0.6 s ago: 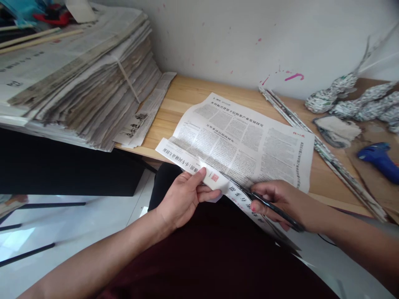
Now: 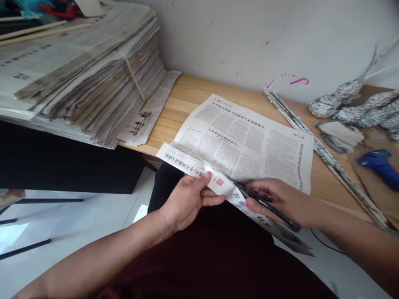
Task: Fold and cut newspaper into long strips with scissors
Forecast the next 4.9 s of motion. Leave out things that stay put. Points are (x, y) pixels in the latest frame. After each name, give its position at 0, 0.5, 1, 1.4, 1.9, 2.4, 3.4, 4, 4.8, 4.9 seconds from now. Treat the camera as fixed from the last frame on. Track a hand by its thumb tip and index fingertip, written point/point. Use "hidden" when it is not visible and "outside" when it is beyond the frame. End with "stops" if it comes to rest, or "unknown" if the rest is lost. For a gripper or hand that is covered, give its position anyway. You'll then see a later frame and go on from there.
black-handled scissors: (253, 195) (251, 194) (251, 193) (254, 193) (250, 190) (244, 193) (245, 191) (245, 191) stops
newspaper sheet: (243, 146) (240, 145) (240, 144) (240, 146) (242, 149) (238, 146) (239, 145) (237, 143) (235, 142) (235, 140)
left hand: (211, 173)/(223, 179) (209, 171)/(220, 178) (196, 161)/(202, 162) (194, 165)/(199, 162) (198, 166)/(204, 164) (196, 165)/(202, 164) (197, 163)/(203, 164) (196, 162)/(204, 163) (195, 160)/(203, 161) (195, 159)/(202, 160)
right hand: (242, 209)/(259, 206) (238, 207)/(258, 206) (243, 208)/(265, 203) (241, 210)/(261, 210) (236, 205)/(255, 208) (229, 207)/(249, 208) (230, 205)/(252, 205) (231, 206)/(253, 202) (232, 206)/(257, 198) (233, 205)/(257, 197)

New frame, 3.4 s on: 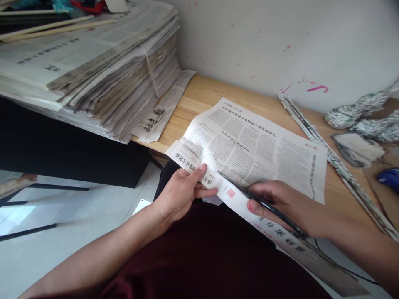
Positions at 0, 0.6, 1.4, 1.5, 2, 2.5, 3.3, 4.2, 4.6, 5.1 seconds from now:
black-handled scissors: (257, 199) (257, 198) (259, 197) (259, 196) (266, 192) (259, 187) (255, 189) (254, 187) (251, 184) (246, 179)
newspaper sheet: (254, 150) (252, 149) (250, 147) (251, 146) (252, 144) (249, 143) (254, 146) (250, 146) (250, 145) (247, 143)
long folded newspaper strip: (238, 199) (238, 199) (239, 197) (239, 196) (245, 192) (245, 193) (247, 198) (248, 201) (251, 202) (248, 200)
left hand: (209, 165)/(214, 166) (209, 164)/(216, 166) (207, 161)/(216, 164) (208, 161)/(214, 163) (214, 158)/(220, 162) (214, 161)/(220, 163) (204, 156)/(209, 154) (204, 159)/(209, 154) (208, 164)/(208, 145) (203, 159)/(208, 152)
right hand: (242, 211)/(263, 213) (242, 212)/(264, 210) (243, 212)/(268, 206) (243, 211)/(269, 205) (247, 204)/(267, 202) (239, 198)/(260, 198) (238, 200)/(255, 198) (236, 199)/(253, 197) (233, 197)/(249, 196) (228, 196)/(250, 192)

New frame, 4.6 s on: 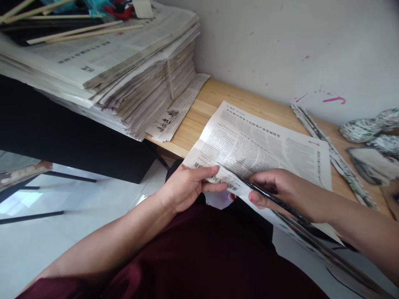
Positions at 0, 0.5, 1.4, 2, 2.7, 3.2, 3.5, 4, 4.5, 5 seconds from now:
black-handled scissors: (262, 191) (256, 186) (253, 177) (240, 170) (240, 172) (230, 164) (227, 163) (221, 162) (221, 160) (226, 165)
newspaper sheet: (264, 153) (263, 151) (264, 149) (262, 148) (262, 146) (258, 142) (257, 141) (257, 140) (258, 139) (266, 141)
long folded newspaper strip: (262, 210) (260, 208) (260, 202) (258, 197) (257, 196) (252, 192) (249, 190) (249, 192) (248, 190) (248, 196)
left hand: (220, 167)/(220, 149) (215, 163)/(220, 156) (203, 157)/(207, 153) (203, 156)/(207, 152) (204, 154)/(207, 151) (203, 152)/(207, 151) (201, 151)/(205, 150) (201, 153)/(207, 154) (202, 153)/(208, 153) (201, 160)/(203, 156)
right hand: (243, 203)/(259, 203) (239, 202)/(260, 199) (235, 189)/(252, 193) (222, 180)/(238, 189) (227, 185)/(245, 189) (216, 178)/(238, 180) (216, 176)/(235, 181) (208, 175)/(234, 176) (208, 173)/(224, 174) (216, 177)/(234, 176)

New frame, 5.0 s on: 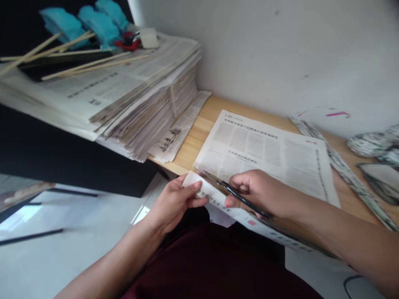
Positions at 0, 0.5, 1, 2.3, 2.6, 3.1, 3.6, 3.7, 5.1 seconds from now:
black-handled scissors: (233, 191) (293, 194) (302, 182) (323, 196) (323, 196) (323, 196) (314, 189) (304, 185) outside
long folded newspaper strip: (258, 227) (252, 229) (292, 276) (265, 249) (291, 201) (275, 202) (277, 200) (273, 194) (265, 175)
left hand: (205, 184)/(208, 177) (233, 205)/(229, 200) (264, 238)/(252, 227) (188, 177)/(188, 159) (301, 174)/(288, 177) (280, 193)/(272, 180) (298, 178)/(291, 158) (292, 162)/(288, 156) (275, 137)/(270, 141)
right hand: (223, 204)/(241, 201) (289, 200)/(296, 200) (295, 189)/(299, 190) outside (358, 278)/(333, 256) (311, 275)/(301, 263) (329, 201)/(328, 188) (322, 193)/(318, 186) (343, 295)/(311, 247)

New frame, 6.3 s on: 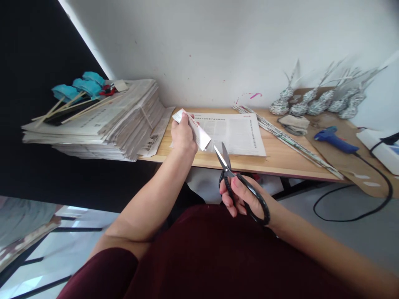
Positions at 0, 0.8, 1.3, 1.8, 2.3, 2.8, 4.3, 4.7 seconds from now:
long folded newspaper strip: (193, 129) (199, 136) (200, 135) (200, 136) (206, 142) (206, 142) (211, 146) (210, 145)
left hand: (186, 111)/(185, 113) (191, 114)/(191, 120) (189, 111)/(194, 124) (190, 114)/(193, 123) (196, 121)/(202, 131) (196, 119)/(199, 124) (197, 115)/(208, 125) (199, 117)/(210, 126)
right hand: (230, 179)/(222, 194) (230, 171)/(215, 192) (233, 167)/(214, 193) (229, 174)/(223, 200) (233, 166)/(218, 194) (229, 172)/(227, 197) (232, 185)/(231, 202) (227, 187)/(234, 201)

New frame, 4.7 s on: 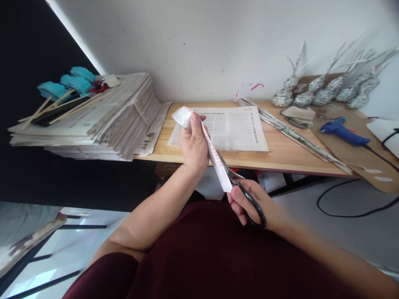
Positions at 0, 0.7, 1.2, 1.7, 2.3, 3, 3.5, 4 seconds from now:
black-handled scissors: (237, 185) (236, 182) (235, 175) (240, 184) (240, 184) (239, 179) (239, 176) (235, 173)
long folded newspaper strip: (207, 142) (213, 145) (216, 147) (199, 130) (205, 132) (213, 138) (209, 138) (215, 148)
left hand: (193, 111)/(206, 121) (202, 118)/(213, 127) (208, 122)/(218, 130) (182, 101)/(195, 109) (191, 110)/(199, 124) (202, 117)/(209, 131) (185, 110)/(203, 123) (188, 99)/(198, 117)
right hand: (225, 189)/(233, 202) (229, 182)/(233, 203) (225, 180)/(234, 198) (230, 191)/(238, 199) (232, 181)/(237, 197) (236, 174)/(232, 198) (230, 179)/(235, 191) (227, 173)/(227, 186)

